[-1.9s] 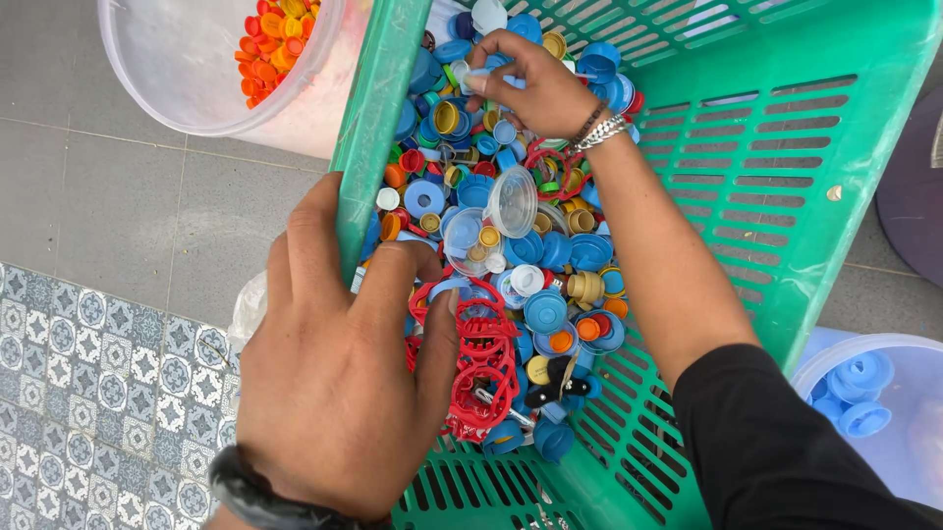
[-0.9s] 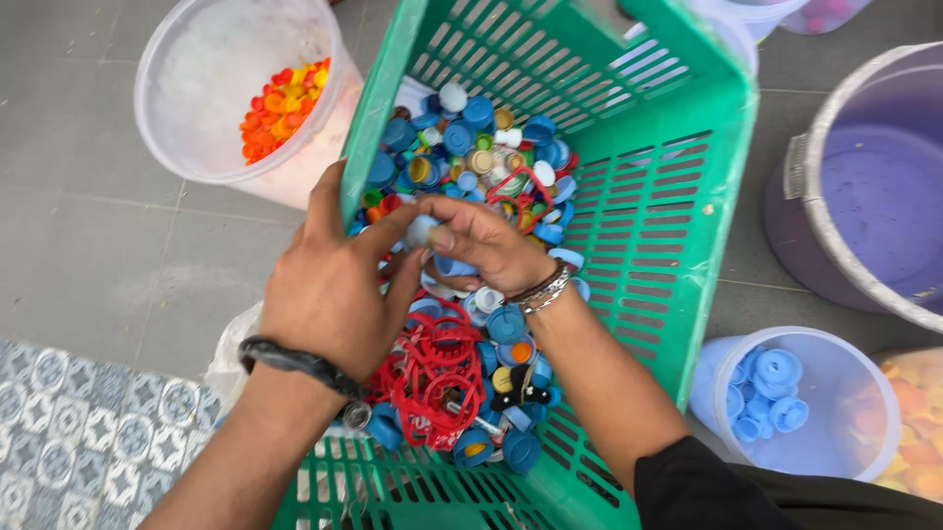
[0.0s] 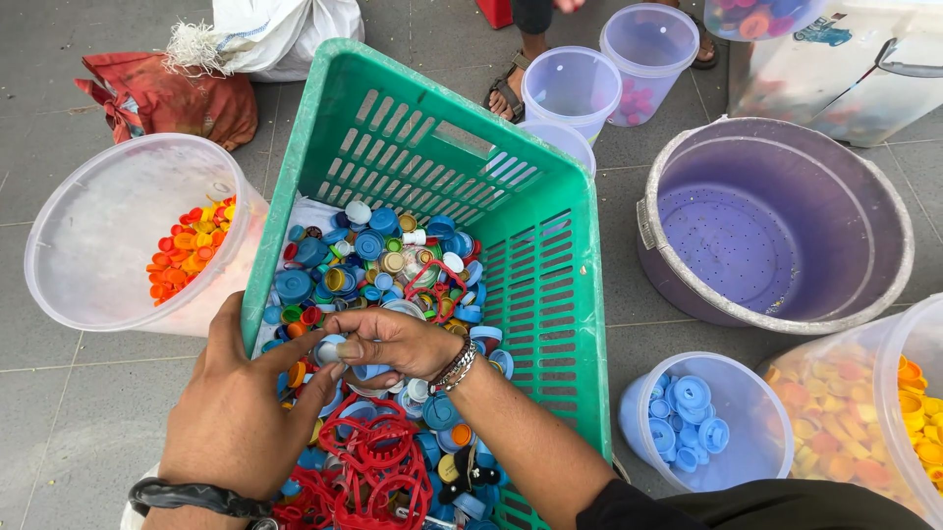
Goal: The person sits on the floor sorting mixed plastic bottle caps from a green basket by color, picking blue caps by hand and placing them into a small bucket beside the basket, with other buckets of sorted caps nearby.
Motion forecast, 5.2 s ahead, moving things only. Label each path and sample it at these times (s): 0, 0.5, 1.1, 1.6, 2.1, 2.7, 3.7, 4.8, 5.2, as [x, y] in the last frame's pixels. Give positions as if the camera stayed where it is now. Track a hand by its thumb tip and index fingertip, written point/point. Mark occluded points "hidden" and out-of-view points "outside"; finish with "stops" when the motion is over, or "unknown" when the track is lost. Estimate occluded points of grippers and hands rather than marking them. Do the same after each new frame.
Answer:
green plastic basket: [420, 324] [428, 324] [427, 331] [425, 323] [406, 353] [403, 366] [412, 363] stops
light blue cap with liner: [330, 352] [338, 347] [331, 332] [336, 329] [369, 316] [363, 340] [354, 353] [361, 366] [361, 359]
bunch of light blue caps: [371, 370] [380, 370] [370, 360] [369, 364] [398, 351] [398, 362] [413, 363] [400, 345] [402, 340]
left hand: [338, 376]/[316, 325] [341, 377]/[319, 339] [331, 363]/[310, 343] [334, 366]/[315, 344] [342, 358]/[313, 303] [362, 368]/[361, 313] [354, 373]/[366, 327] [358, 379]/[375, 339] [356, 378]/[370, 337]
right hand: [356, 345]/[313, 351] [358, 341]/[339, 357] [347, 322]/[338, 342] [343, 338]/[340, 349] [387, 323]/[346, 319] [382, 323]/[372, 322] [385, 344]/[376, 328] [377, 360]/[364, 331] [383, 356]/[365, 324]

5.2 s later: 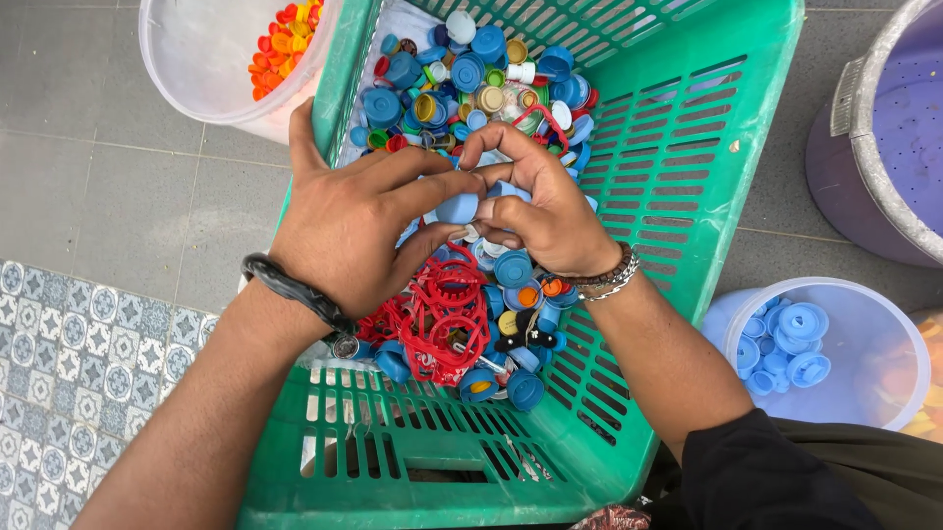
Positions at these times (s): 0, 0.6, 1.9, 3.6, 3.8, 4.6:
green plastic basket: [516, 228] [498, 227] [474, 233] hidden [477, 243] [488, 174]
light blue cap with liner: [457, 208] [459, 191] [571, 96] hidden hidden hidden
bunch of light blue caps: [508, 194] [493, 227] [580, 117] hidden hidden [598, 84]
left hand: [449, 229]/[472, 184] [465, 214]/[458, 162] [383, 157]/[321, 89] unknown
right hand: [483, 210]/[467, 166] [479, 202]/[458, 155] [575, 81]/[577, 91] [859, 275]/[862, 258] [860, 233]/[864, 208] [592, 114]/[602, 100]

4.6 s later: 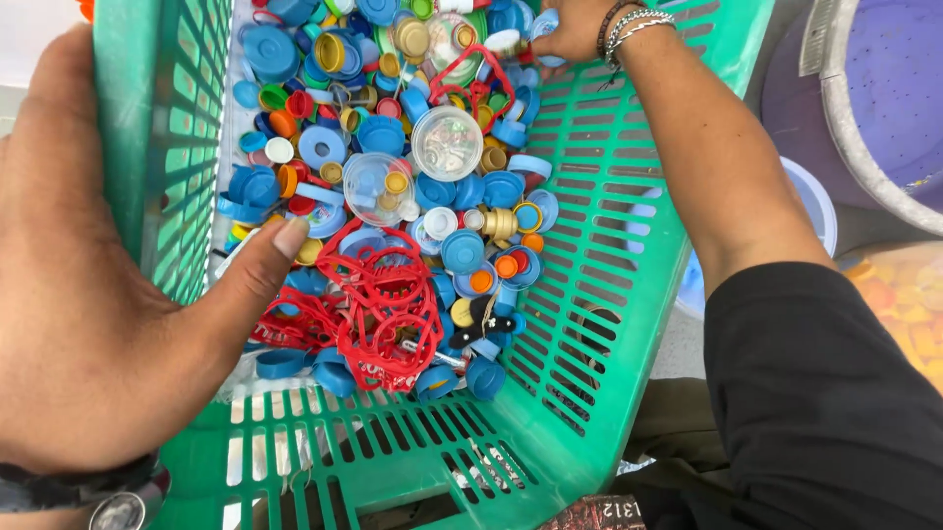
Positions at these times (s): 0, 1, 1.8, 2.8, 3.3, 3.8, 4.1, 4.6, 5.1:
green plastic basket: [405, 221] [401, 211] [402, 209] [413, 225] [407, 242] [366, 236] [306, 207] [347, 296] [375, 316]
bunch of light blue caps: [544, 26] [504, 12] hidden hidden [787, 262] hidden hidden hidden hidden
light blue bottle cap: hidden hidden hidden hidden hidden hidden hidden [400, 110] [299, 208]
small yellow cap: hidden hidden hidden hidden hidden hidden hidden [396, 103] [288, 177]
left hand: [280, 225]/[111, 33] [275, 235]/[102, 39] [281, 237]/[96, 50] [294, 215]/[120, 65] [288, 164]/[240, 134] [243, 186]/[32, 26] [235, 187]/[52, 41] [273, 214]/[229, 159] [278, 236]/[258, 188]
right hand: [538, 65]/[548, 47] [493, 57]/[491, 22] [504, 77]/[507, 72] [545, 77]/[545, 63] [782, 301]/[783, 236] [523, 93]/[504, 86] [519, 81]/[514, 74] [403, 158]/[389, 69] [300, 240]/[278, 188]

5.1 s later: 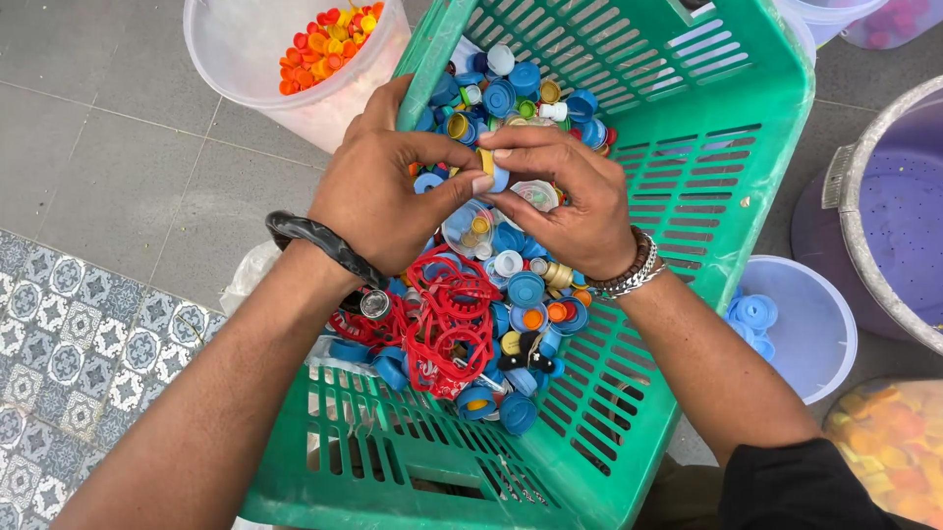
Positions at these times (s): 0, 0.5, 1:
green plastic basket: [516, 250] [520, 241] [523, 200]
small yellow cap: [485, 165] [501, 219] [544, 214]
left hand: [480, 188]/[474, 164] [462, 205]/[452, 182] [472, 175]/[462, 157]
right hand: [487, 196]/[505, 152] [569, 169]/[571, 168] [581, 187]/[579, 180]

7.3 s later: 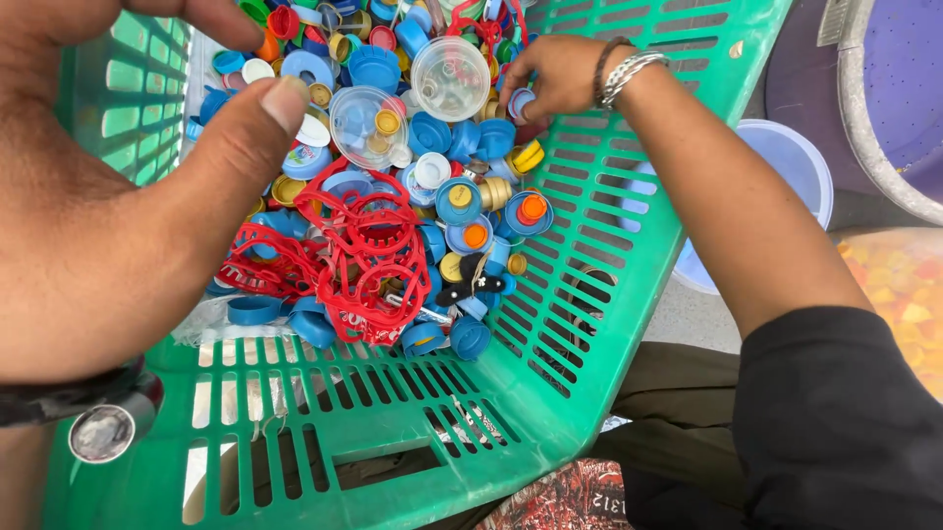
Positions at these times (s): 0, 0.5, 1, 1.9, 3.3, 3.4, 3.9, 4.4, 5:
green plastic basket: hidden hidden hidden [426, 243] [403, 74] [410, 76] [425, 87] [416, 75] [419, 88]
light blue bottle cap: [522, 105] [527, 118] [534, 133] [736, 252] hidden hidden hidden hidden hidden
red plastic handle ring: [486, 22] [486, 22] [486, 22] [486, 22] [471, 29] [462, 23] [471, 22] [463, 23] [391, 97]
clear round plastic lid: [449, 78] [449, 78] [449, 78] [449, 78] [498, 83] [494, 85] [499, 101] [513, 102] hidden
light blue ring cap: hidden hidden hidden hidden hidden hidden hidden [476, 47] [423, 93]
right hand: [521, 125]/[508, 105] [506, 170]/[513, 160] [545, 135]/[547, 137] [751, 243]/[747, 233] [491, 46]/[490, 25] [487, 49]/[491, 27] [491, 41]/[490, 25] [485, 47]/[481, 35] [429, 111]/[429, 88]

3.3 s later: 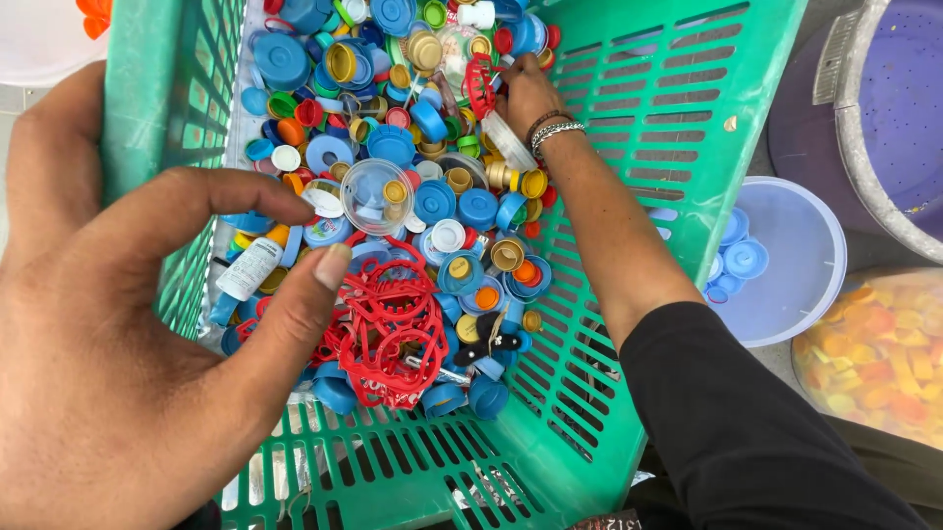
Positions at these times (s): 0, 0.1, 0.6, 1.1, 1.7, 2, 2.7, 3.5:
green plastic basket: [420, 236] [427, 236] [441, 241] [432, 228] [435, 248] [437, 264] [402, 195] [433, 288]
red plastic handle ring: [480, 84] [472, 78] [480, 74] [472, 75] [401, 155] [407, 229] [497, 135] [497, 135]
clear round plastic lid: [507, 143] [503, 145] [507, 157] [521, 158] hidden hidden [498, 120] [498, 120]
light blue ring cap: hidden hidden hidden [485, 99] [433, 158] [434, 234] hidden hidden
left hand: [326, 265]/[289, 214] [332, 267]/[296, 213] [335, 273]/[299, 222] [323, 262]/[289, 211] [335, 261]/[297, 218] [329, 267]/[295, 226] [318, 255]/[279, 215] [335, 222]/[294, 202]
right hand: [500, 99]/[500, 79] [496, 103]/[500, 82] [500, 95]/[499, 78] [494, 100]/[490, 87] [439, 175]/[439, 152] [449, 244]/[430, 224] [517, 46]/outside unknown

